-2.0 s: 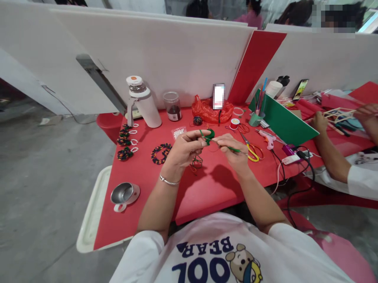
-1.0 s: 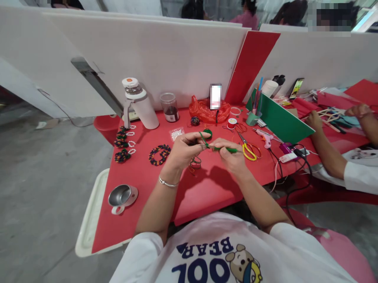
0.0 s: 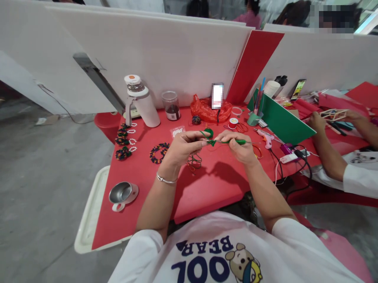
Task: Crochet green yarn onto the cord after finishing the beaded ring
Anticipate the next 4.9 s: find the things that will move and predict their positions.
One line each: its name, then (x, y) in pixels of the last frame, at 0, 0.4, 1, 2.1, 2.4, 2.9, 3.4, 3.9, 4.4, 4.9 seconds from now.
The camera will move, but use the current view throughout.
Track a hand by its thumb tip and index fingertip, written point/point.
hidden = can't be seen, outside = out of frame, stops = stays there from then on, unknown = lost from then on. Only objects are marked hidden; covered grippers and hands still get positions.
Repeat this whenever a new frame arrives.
green-handled crochet hook: (232, 141) (232, 142) (234, 144) (220, 159) (227, 155) (233, 155) (236, 148) (228, 148) (224, 155) (221, 151)
left hand: (210, 143)/(210, 135) (208, 144)/(209, 136) (207, 142)/(207, 134) (207, 139)/(206, 130) (206, 142)/(207, 133) (207, 144)/(207, 136) (206, 143)/(206, 134) (214, 145)/(212, 132) (215, 141)/(210, 133) (218, 139)/(212, 129)
right hand: (229, 142)/(222, 143) (229, 143)/(222, 144) (227, 144)/(221, 147) (210, 153)/(204, 150) (216, 155)/(209, 149) (221, 156)/(213, 149) (227, 148)/(219, 146) (221, 149)/(214, 145) (215, 155)/(209, 148) (212, 149)/(209, 143)

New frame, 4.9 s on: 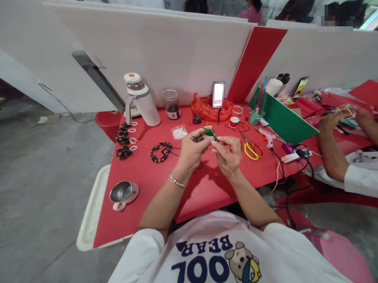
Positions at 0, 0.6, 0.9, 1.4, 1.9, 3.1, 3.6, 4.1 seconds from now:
green-handled crochet hook: (222, 151) (232, 153) (235, 154) (237, 155) (227, 154) (238, 158) (243, 155) (227, 152)
green crochet piece on cord: (214, 138) (211, 142) (210, 143) (208, 145) (215, 138) (208, 146) (209, 150) (214, 141)
left hand: (219, 138)/(213, 129) (214, 141)/(212, 131) (212, 142)/(211, 132) (209, 144)/(210, 135) (216, 140)/(213, 127) (209, 147)/(214, 138) (208, 150)/(215, 141) (218, 142)/(216, 130)
right hand: (213, 149)/(210, 143) (220, 155)/(216, 148) (222, 157)/(216, 149) (226, 157)/(221, 151) (215, 150)/(213, 142) (225, 160)/(220, 154) (231, 159)/(226, 154) (218, 150)/(213, 144)

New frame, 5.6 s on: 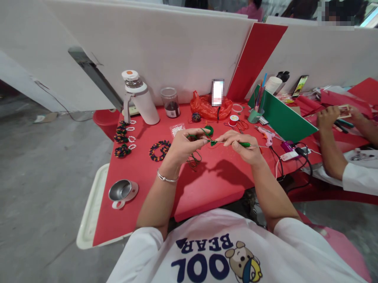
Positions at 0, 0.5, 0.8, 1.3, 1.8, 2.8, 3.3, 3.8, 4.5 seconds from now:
green-handled crochet hook: (236, 143) (238, 145) (237, 147) (222, 155) (234, 152) (233, 144) (230, 147) (226, 152) (235, 150)
left hand: (211, 141)/(211, 133) (209, 141)/(210, 132) (209, 141)/(210, 132) (212, 138)/(210, 130) (209, 143)/(211, 134) (211, 143)/(210, 127) (216, 138)/(209, 126) (215, 138)/(210, 125) (211, 142)/(210, 131)
right hand: (231, 144)/(224, 147) (229, 146)/(221, 147) (226, 146)/(219, 148) (214, 152)/(209, 149) (223, 154)/(216, 152) (230, 143)/(222, 144) (224, 148)/(217, 146) (215, 152)/(210, 144) (225, 153)/(221, 146)

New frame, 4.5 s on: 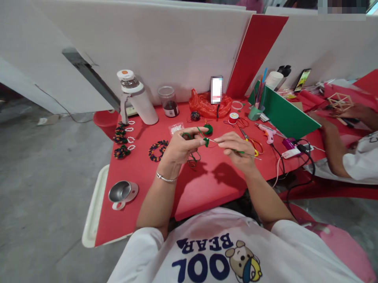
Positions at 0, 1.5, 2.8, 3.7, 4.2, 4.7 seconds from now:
green-handled crochet hook: (233, 150) (231, 148) (225, 150) (231, 139) (234, 139) (235, 140)
green crochet piece on cord: (206, 142) (208, 143) (212, 137) (212, 142) (209, 143) (208, 142)
left hand: (208, 142)/(208, 131) (211, 144)/(212, 131) (217, 137)/(212, 124) (209, 143)/(208, 134) (206, 141)/(206, 133) (205, 141)/(205, 131)
right hand: (223, 153)/(219, 146) (220, 150)/(215, 144) (215, 147)/(210, 140) (229, 137)/(221, 137) (230, 137)/(221, 140) (229, 138)/(221, 141)

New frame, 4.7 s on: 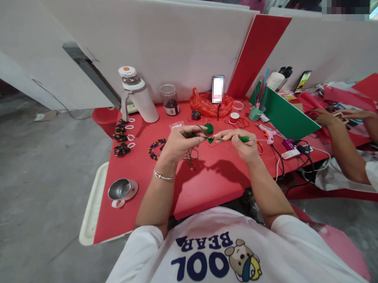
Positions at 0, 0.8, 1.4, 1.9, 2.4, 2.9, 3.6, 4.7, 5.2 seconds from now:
green-handled crochet hook: (237, 139) (229, 149) (226, 153) (223, 155) (231, 154) (232, 156) (233, 142) (227, 150) (231, 144)
green crochet piece on cord: (210, 141) (208, 136) (209, 135) (210, 137) (210, 140) (208, 139) (213, 139) (214, 134) (214, 137)
left hand: (207, 139)/(207, 129) (209, 138)/(208, 127) (210, 134)/(208, 126) (212, 134)/(207, 127) (209, 139)/(208, 132) (207, 137)/(207, 132) (215, 139)/(215, 133) (217, 133)/(211, 123) (216, 137)/(212, 126)
right hand: (232, 137)/(223, 140) (217, 146)/(209, 140) (213, 149)/(207, 142) (210, 151)/(206, 145) (216, 154)/(210, 147) (217, 156)/(211, 150) (234, 137)/(223, 138) (215, 148)/(211, 138) (225, 144)/(218, 136)

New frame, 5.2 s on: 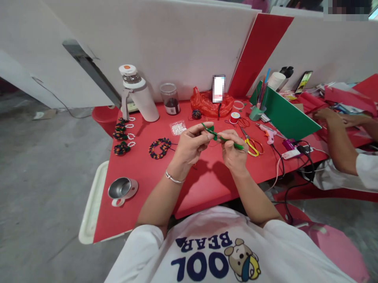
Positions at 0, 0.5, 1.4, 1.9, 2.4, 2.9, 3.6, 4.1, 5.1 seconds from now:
green-handled crochet hook: (232, 144) (236, 147) (243, 150) (243, 149) (235, 145) (235, 147) (237, 147) (232, 151) (227, 158)
green crochet piece on cord: (214, 137) (214, 138) (209, 145) (209, 149) (218, 141) (216, 138) (213, 139) (213, 136) (214, 141)
left hand: (217, 137)/(213, 125) (215, 140)/(214, 127) (209, 147)/(216, 135) (209, 150)/(218, 141) (222, 141)/(218, 130) (215, 135)/(214, 129) (211, 134)/(212, 127) (213, 135)/(211, 127) (212, 139)/(213, 130)
right hand: (226, 144)/(219, 136) (229, 147)/(222, 140) (231, 156)/(225, 147) (236, 156)/(228, 151) (226, 145)/(221, 139) (225, 145)/(220, 140) (230, 146)/(221, 146) (222, 150)/(214, 147) (213, 155)/(212, 148)

